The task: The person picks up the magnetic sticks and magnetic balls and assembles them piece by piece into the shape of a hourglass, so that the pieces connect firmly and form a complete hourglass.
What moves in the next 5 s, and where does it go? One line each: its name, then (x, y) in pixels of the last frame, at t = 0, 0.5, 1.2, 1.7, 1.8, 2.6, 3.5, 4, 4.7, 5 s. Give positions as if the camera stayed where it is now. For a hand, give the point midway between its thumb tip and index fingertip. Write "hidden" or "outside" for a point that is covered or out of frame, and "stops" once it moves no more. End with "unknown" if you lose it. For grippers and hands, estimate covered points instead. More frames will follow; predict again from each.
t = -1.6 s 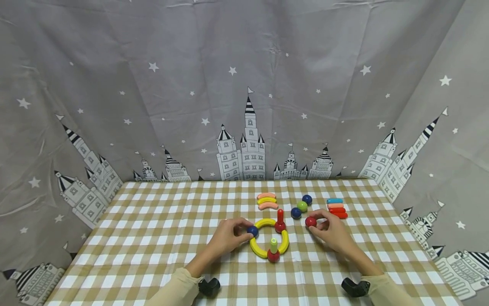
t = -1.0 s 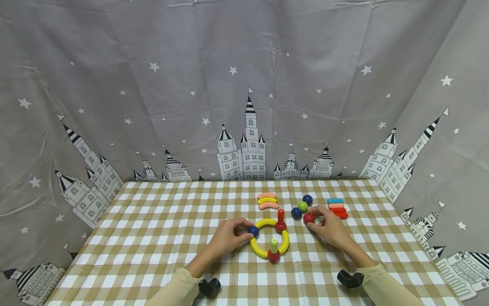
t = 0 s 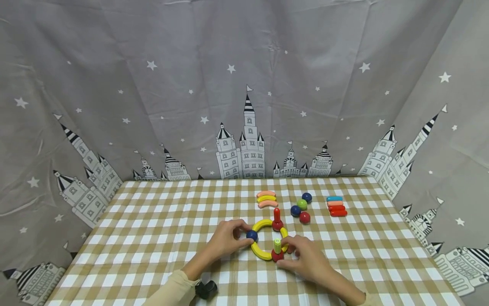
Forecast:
yellow magnetic ring assembly with balls and sticks: (269, 239) (273, 242) (276, 247) stops
red magnetic stick: (338, 213) (338, 213) (338, 213) (338, 213) (338, 213) (338, 213) (338, 217) (337, 216) (313, 233) (300, 241)
left hand: (244, 235) (248, 252) (249, 238) (254, 237) (253, 238) stops
right hand: (267, 254) (278, 245) (282, 237) (281, 232) (279, 231) (302, 218) (324, 217) (323, 216) (300, 230) (288, 239)

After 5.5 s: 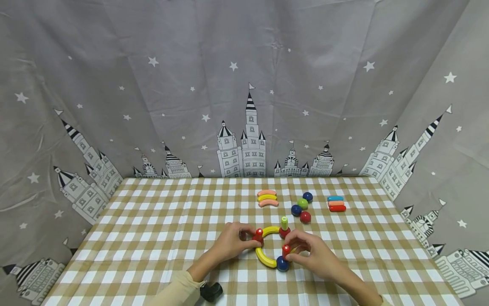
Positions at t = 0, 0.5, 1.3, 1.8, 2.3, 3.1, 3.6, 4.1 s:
red magnetic ball: (306, 218) (306, 218) (306, 218) (306, 218) (306, 218) (306, 219) (305, 224) (292, 238)
right hand: (275, 249) (273, 251) (280, 243) (296, 221) (298, 217) (296, 218) (295, 224) (282, 239)

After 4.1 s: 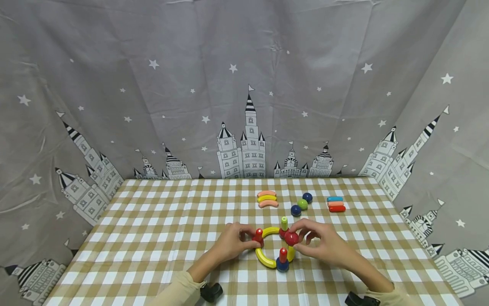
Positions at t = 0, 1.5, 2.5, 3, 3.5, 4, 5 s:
red magnetic ball: (292, 238) (278, 237) (277, 235) (275, 235) stops
red magnetic stick: (283, 255) (280, 252) (280, 252) (279, 251) (279, 250) (279, 250) (272, 251)
left hand: (252, 240) (252, 240) (257, 233) stops
right hand: (282, 239) (267, 236) (267, 234) (266, 234) (269, 232) (278, 221) (276, 231)

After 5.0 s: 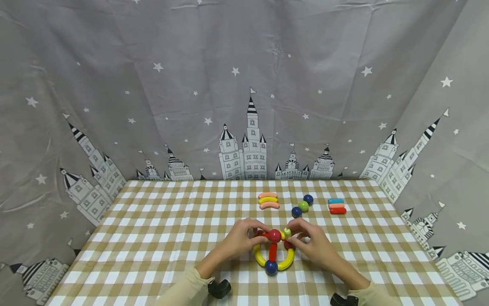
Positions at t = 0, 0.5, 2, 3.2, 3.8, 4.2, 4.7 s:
red magnetic ball: (274, 236) (274, 236) (273, 232) (280, 226) stops
red magnetic stick: (273, 252) (270, 253) (267, 248) (271, 242) stops
left hand: (261, 235) (261, 231) (265, 230) (270, 226) stops
right hand: (277, 232) (276, 236) (271, 237) (278, 233) (296, 225) (313, 215) (325, 208)

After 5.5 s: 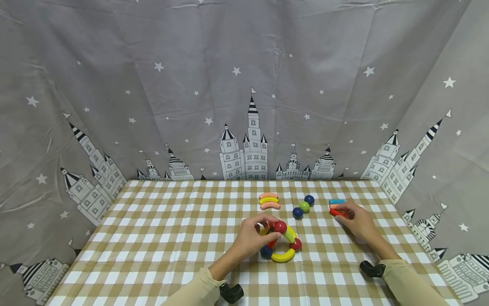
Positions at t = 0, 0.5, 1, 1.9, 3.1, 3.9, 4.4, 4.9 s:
red magnetic stick: (338, 213) (337, 213) (336, 212) (329, 211) (284, 214) (281, 217) stops
right hand: (325, 213) (324, 212) (325, 211) (318, 208) (274, 212) (270, 215) (285, 210) (294, 208)

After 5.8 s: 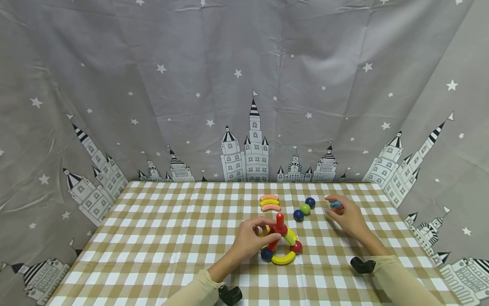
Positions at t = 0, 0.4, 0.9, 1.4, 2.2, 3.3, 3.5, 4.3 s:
short pink magnetic stick: (338, 210) (337, 210) (336, 211) (337, 213) (331, 216) (296, 216) (293, 218) (290, 219)
right hand: (316, 204) (324, 206) (322, 208) (323, 208) (317, 213) (287, 214) (283, 215) (280, 215)

